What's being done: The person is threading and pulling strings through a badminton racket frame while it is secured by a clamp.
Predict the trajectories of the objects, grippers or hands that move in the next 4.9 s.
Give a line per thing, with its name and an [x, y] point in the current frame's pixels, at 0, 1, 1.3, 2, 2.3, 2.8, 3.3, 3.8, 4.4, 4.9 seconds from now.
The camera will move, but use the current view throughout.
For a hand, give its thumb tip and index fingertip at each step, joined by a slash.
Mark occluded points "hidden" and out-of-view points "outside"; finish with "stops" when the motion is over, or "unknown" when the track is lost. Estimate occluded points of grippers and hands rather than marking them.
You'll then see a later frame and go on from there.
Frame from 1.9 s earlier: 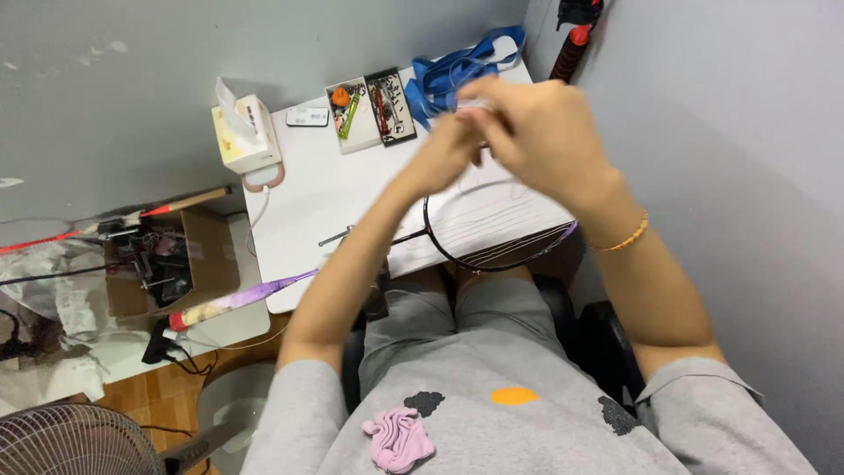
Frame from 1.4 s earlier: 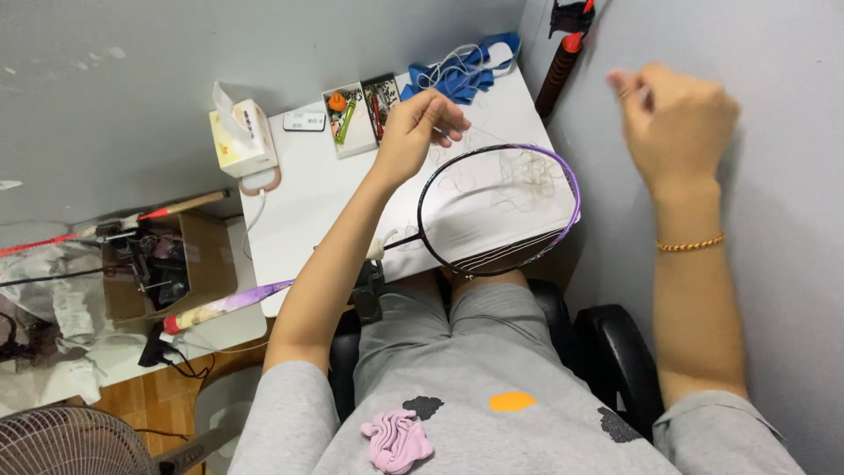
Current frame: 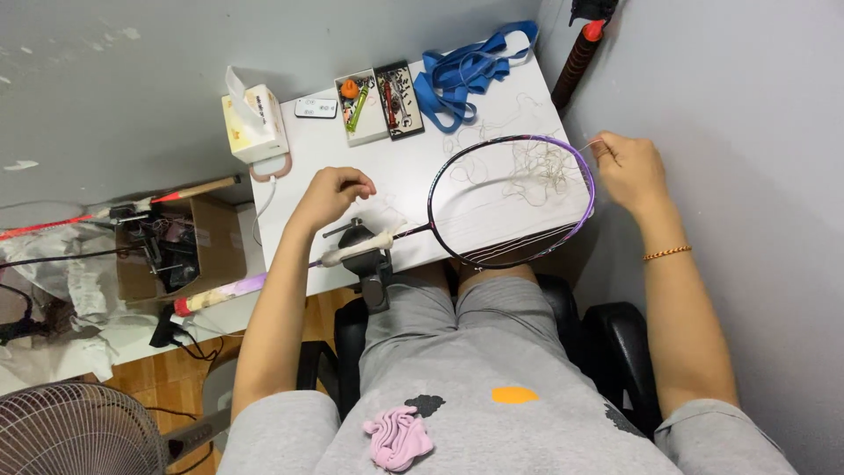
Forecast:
thin white racket string: [541, 165] [528, 172] [538, 179] [534, 170] [534, 174] [530, 170] [546, 180] [539, 176] [543, 183] [543, 182]
left hand: [369, 191]/[371, 193] [513, 152]/[499, 166] [497, 167]/[493, 174] [269, 93]/[240, 74] [461, 229]/[467, 185] [82, 140]/[134, 145] [542, 217]/[542, 150] [491, 184]/[486, 192] [497, 237]/[495, 243] [498, 236]/[497, 243]
right hand: [591, 139]/[598, 154] [537, 165]/[548, 168] [578, 161]/[590, 167] [601, 143]/[596, 148] [456, 193]/[467, 202] [574, 159]/[575, 167] [582, 186]/[566, 186] [597, 170]/[590, 156] [610, 166]/[610, 157] [608, 160]/[595, 149]

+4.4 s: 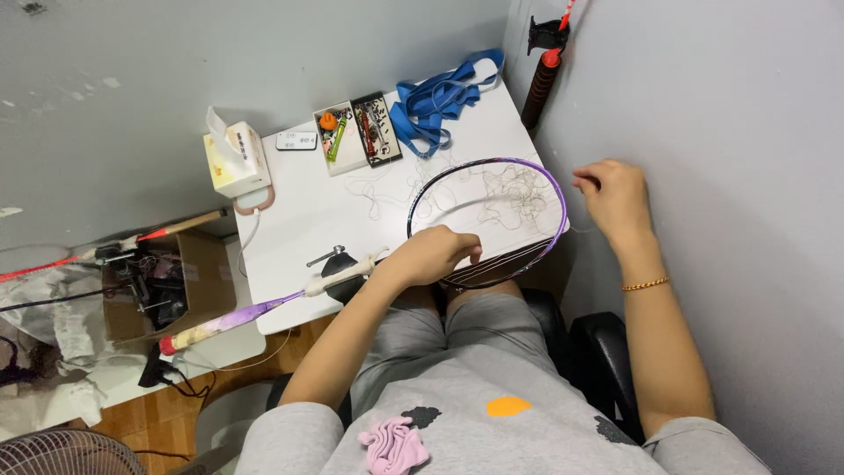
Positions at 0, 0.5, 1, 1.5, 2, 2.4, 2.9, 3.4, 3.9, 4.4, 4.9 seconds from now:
thin white racket string: [517, 198] [517, 196] [518, 196] [519, 193] [517, 193] [520, 193] [537, 182] [545, 170] [472, 197] [449, 209] [428, 222]
left hand: [477, 253]/[476, 258] [477, 251]/[478, 258] [478, 253]/[480, 256] [478, 248]/[478, 252] [470, 239]/[476, 243] [468, 213]/[477, 214] [533, 115]/[537, 87] [540, 182]/[533, 181] [470, 205]/[462, 206] [446, 218]/[447, 198] [424, 230]/[425, 224]
right hand: [579, 178]/[578, 170] [577, 172]/[563, 163] [562, 171]/[566, 165] [567, 178]/[571, 175] [563, 177]/[565, 175] [562, 177]/[558, 174] [552, 181]/[556, 177] [550, 173]/[550, 176] [481, 199]/[476, 192] [452, 214]/[449, 213] [434, 227]/[427, 224]

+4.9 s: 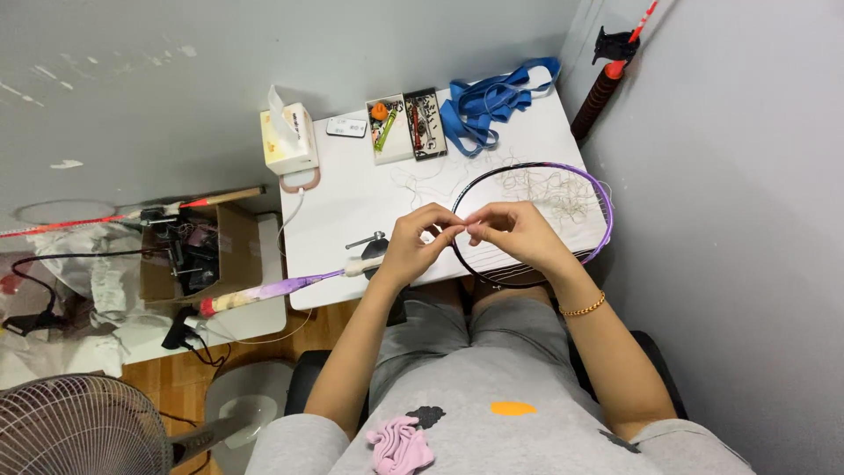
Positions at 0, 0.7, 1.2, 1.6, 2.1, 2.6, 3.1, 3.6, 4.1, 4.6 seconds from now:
thin white racket string: [466, 224] [454, 236] stops
left hand: [461, 231]/[463, 225] [442, 242]/[446, 238] [441, 234]/[440, 222] [440, 235]/[441, 229] stops

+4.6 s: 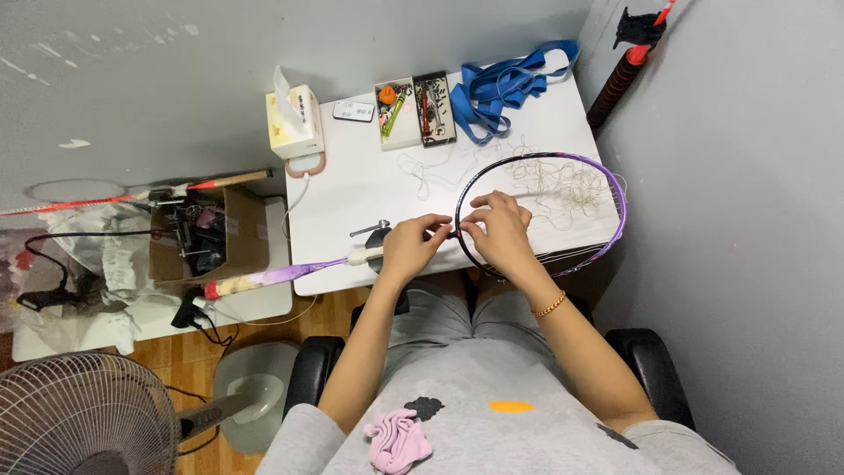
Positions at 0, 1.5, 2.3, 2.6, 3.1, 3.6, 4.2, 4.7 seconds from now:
thin white racket string: [456, 226] [436, 182] [390, 179] [402, 191] [414, 188] [427, 197] [410, 186] [410, 189]
left hand: [447, 226]/[448, 221] [266, 154]/[284, 176] [392, 205]/[390, 188] [277, 140]/[290, 150] [423, 247]/[441, 194] [297, 147]/[290, 140] [269, 134]/[285, 142] [427, 228]/[434, 204]
right hand: [465, 228]/[466, 227] [385, 241]/[385, 202] [339, 68]/[331, 100] [399, 178]/[398, 145] [394, 106]/[396, 125] [421, 218]/[426, 227] [417, 165]/[417, 147] [388, 109]/[391, 120]

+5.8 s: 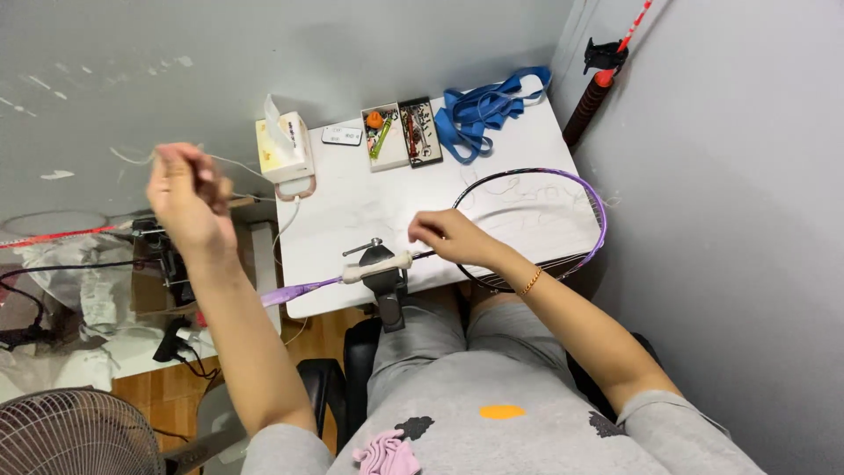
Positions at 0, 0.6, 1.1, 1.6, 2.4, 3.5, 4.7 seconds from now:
thin white racket string: [343, 205] [353, 217] [420, 197] [381, 216] [364, 203] [391, 204] [601, 205]
left hand: [172, 146]/[200, 159] [203, 147]/[225, 173] [434, 244]/[440, 229] [359, 197]/[360, 176] [400, 224]/[402, 196] [314, 201]/[329, 221] [594, 209]/[597, 201]
right hand: [409, 237]/[410, 237] [421, 202]/[427, 160] [437, 98]/[426, 134] [419, 185]/[422, 193] [404, 134]/[415, 142] [599, 189]/[596, 188] [616, 205]/[614, 197]

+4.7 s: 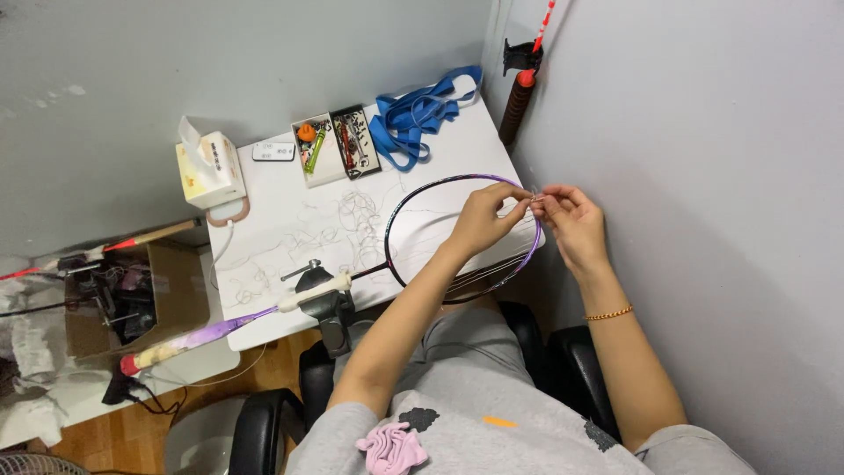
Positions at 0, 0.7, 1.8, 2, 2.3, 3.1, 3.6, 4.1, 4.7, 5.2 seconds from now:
right hand: [548, 198]/[546, 189] [530, 212]/[535, 196] [537, 205]/[539, 198] [541, 206]/[542, 202] [534, 210]/[537, 208] [537, 206]/[539, 201] stops

